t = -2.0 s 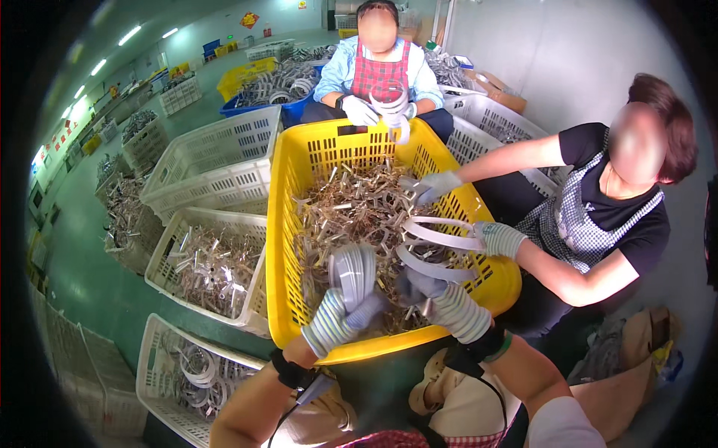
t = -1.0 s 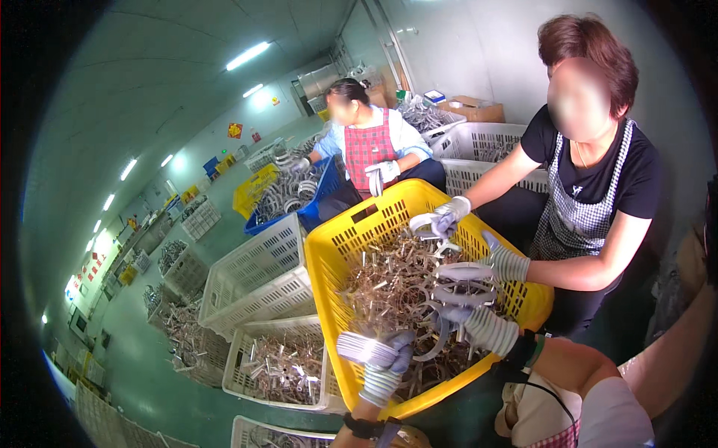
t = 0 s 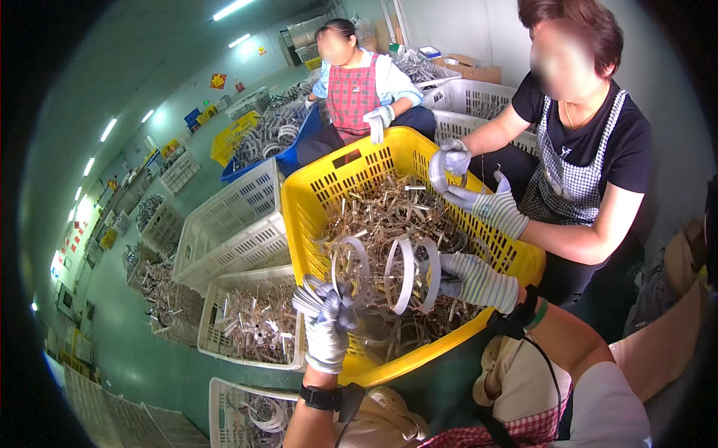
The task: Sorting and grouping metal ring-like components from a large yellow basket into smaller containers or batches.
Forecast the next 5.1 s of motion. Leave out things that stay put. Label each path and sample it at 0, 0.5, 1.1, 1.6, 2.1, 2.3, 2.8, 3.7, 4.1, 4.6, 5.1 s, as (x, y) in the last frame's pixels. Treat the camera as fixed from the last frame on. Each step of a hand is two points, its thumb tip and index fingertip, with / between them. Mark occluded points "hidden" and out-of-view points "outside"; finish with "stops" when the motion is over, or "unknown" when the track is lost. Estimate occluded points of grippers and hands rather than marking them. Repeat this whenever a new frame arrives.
stack of curved grey metal rings: (314, 300) (314, 301) (315, 309) (317, 301) (330, 313) (367, 312) (306, 306) outside outside outside (242, 435)
wire hanger strung with metal rings: (395, 274) (390, 282) (395, 283) (387, 281) (400, 248) (404, 255) (294, 249) (239, 439) (257, 439) (304, 434) (295, 421)
left hand: (333, 296)/(336, 292) (353, 310)/(350, 299) (359, 320)/(354, 307) (370, 314)/(363, 300) (367, 312)/(367, 303) (402, 320)/(398, 302) (312, 298)/(312, 291) outside outside outside (299, 408)/(292, 401)
right hand: (437, 289)/(424, 272) (434, 294)/(423, 277) (432, 297)/(424, 284) (429, 298)/(421, 283) (421, 289)/(402, 286) (406, 307)/(388, 293) (404, 286)/(393, 288) (441, 263)/(431, 271) (441, 266)/(434, 273) (438, 269)/(435, 274) (430, 282)/(425, 285)

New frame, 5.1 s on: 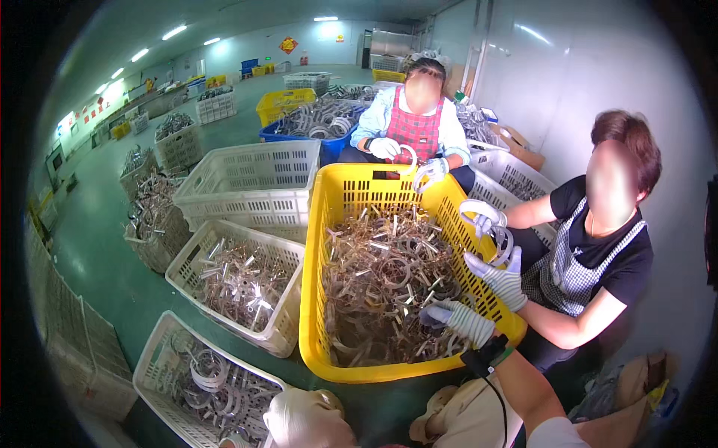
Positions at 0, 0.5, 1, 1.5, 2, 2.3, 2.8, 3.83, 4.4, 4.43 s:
stack of curved grey metal rings: (182, 385) (176, 347) (365, 213) (350, 265) (342, 291) (347, 289) (368, 264) hidden hidden hidden
wire hanger strung with metal rings: hidden hidden hidden hidden hidden hidden (408, 292) (393, 299) stops
left hand: (242, 381)/(236, 372) (186, 369)/(184, 359) (379, 217)/(381, 205) (381, 287)/(381, 292) (370, 303)/(357, 297) (358, 301)/(348, 296) (382, 276)/(378, 276) (279, 253)/(281, 242) (263, 281)/(265, 274) (263, 283)/(265, 276)
right hand: (429, 311)/(421, 313) (449, 289)/(436, 293) (446, 294)/(435, 301) (452, 288)/(440, 294) (442, 287)/(432, 291) (437, 287)/(428, 291) (427, 295)/(432, 284) (426, 310)/(426, 306) stops

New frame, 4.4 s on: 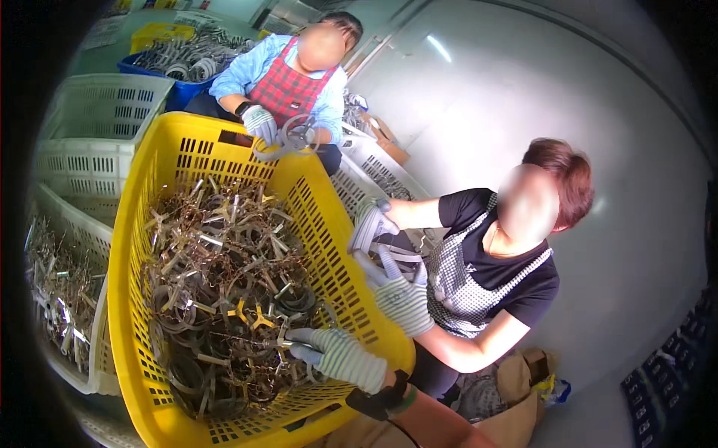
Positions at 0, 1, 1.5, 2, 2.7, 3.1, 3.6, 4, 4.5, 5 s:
stack of curved grey metal rings: hidden hidden hidden hidden (180, 350) (183, 330) (153, 336) (158, 341) (165, 342) (154, 328)
wire hanger strung with metal rings: (247, 340) hidden hidden (288, 297) (260, 358) (282, 355) (239, 327) (256, 338) (264, 344) (263, 330)
left hand: (65, 316)/(69, 295) (297, 219)/(296, 204) (335, 179)/(320, 165) (359, 110)/(308, 96) (224, 364)/(214, 340) (243, 375)/(247, 360) (192, 331)/(198, 338) (198, 343)/(197, 341) (229, 373)/(227, 356) (234, 384)/(227, 365)
right hand: (293, 351)/(288, 337) (272, 334)/(268, 320) (279, 314)/(270, 306) (306, 314)/(287, 311) (328, 345)/(293, 343) (327, 329)/(312, 335) (320, 346)/(311, 329) (317, 374)/(307, 349) (313, 368)/(302, 342) (319, 365)/(302, 337)

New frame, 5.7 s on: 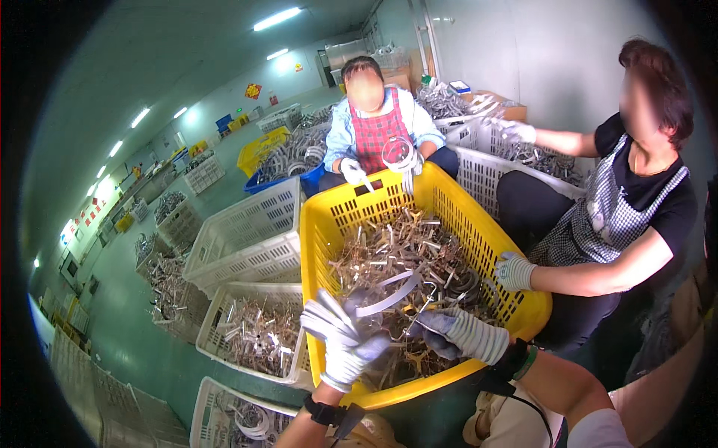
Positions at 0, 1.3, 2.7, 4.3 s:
stack of curved grey metal rings: (329, 318) (332, 322) (332, 317) (357, 334)
wire hanger strung with metal rings: (393, 308) (403, 309) (414, 302) (460, 302)
left hand: (390, 344)/(355, 299) (393, 342)/(378, 317) (390, 329)/(378, 315) (410, 356)/(418, 340)
right hand: (427, 317)/(415, 338) (412, 325)/(409, 333) (431, 317)/(414, 335) (457, 301)/(446, 297)

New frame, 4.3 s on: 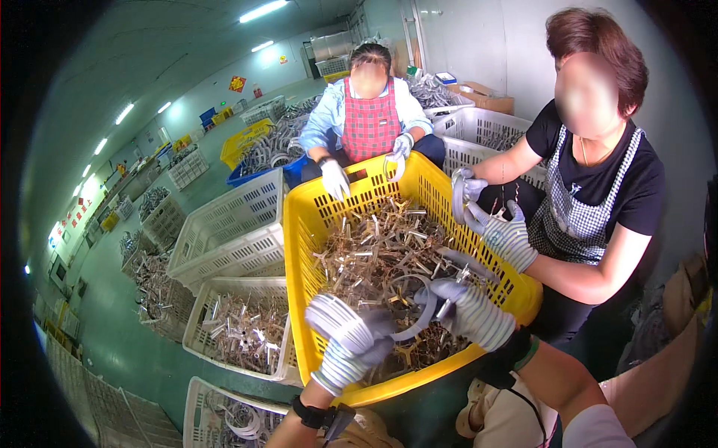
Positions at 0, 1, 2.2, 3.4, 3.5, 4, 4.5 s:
stack of curved grey metal rings: (337, 321) (298, 309) (329, 311) (313, 313) (307, 311) (314, 310) (384, 331)
wire hanger strung with metal rings: (438, 289) (379, 309) (390, 291) (384, 294) (384, 293) (385, 292) (431, 285)
left hand: (389, 343)/(397, 327) (317, 306)/(323, 298) (375, 341)/(366, 311) (360, 323)/(349, 306) (352, 316)/(336, 294) (361, 317)/(351, 294) (410, 360)/(412, 363)
right hand: (435, 288)/(425, 285) (422, 322)/(417, 303) (428, 301)/(423, 294) (409, 305)/(407, 313) (412, 302)/(408, 312) (408, 309)/(403, 319) (406, 324)/(393, 309)

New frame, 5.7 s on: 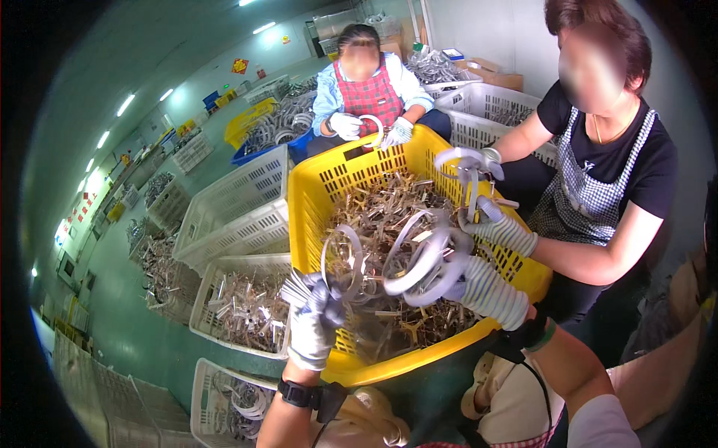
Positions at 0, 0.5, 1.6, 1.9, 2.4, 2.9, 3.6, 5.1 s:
stack of curved grey metal rings: (303, 291) (303, 293) (321, 306) (371, 300) (181, 353) (252, 328) (368, 279) hidden
wire hanger strung with metal rings: (409, 260) (385, 283) (408, 248) (432, 220) (159, 305) (278, 422) (265, 414) (265, 414)
left hand: (326, 288)/(331, 285) (329, 301)/(330, 290) (362, 303)/(359, 301) (418, 308)/(421, 287) (193, 341)/(197, 344) (213, 412)/(218, 411) (401, 278)/(400, 275) (399, 300)/(398, 300)
right hand: (432, 286)/(422, 267) (427, 302)/(425, 287) (423, 289)/(414, 295) (425, 308)/(411, 280) (445, 258)/(425, 259) (428, 263)/(412, 265) (440, 238)/(426, 248) (450, 230)/(437, 237)

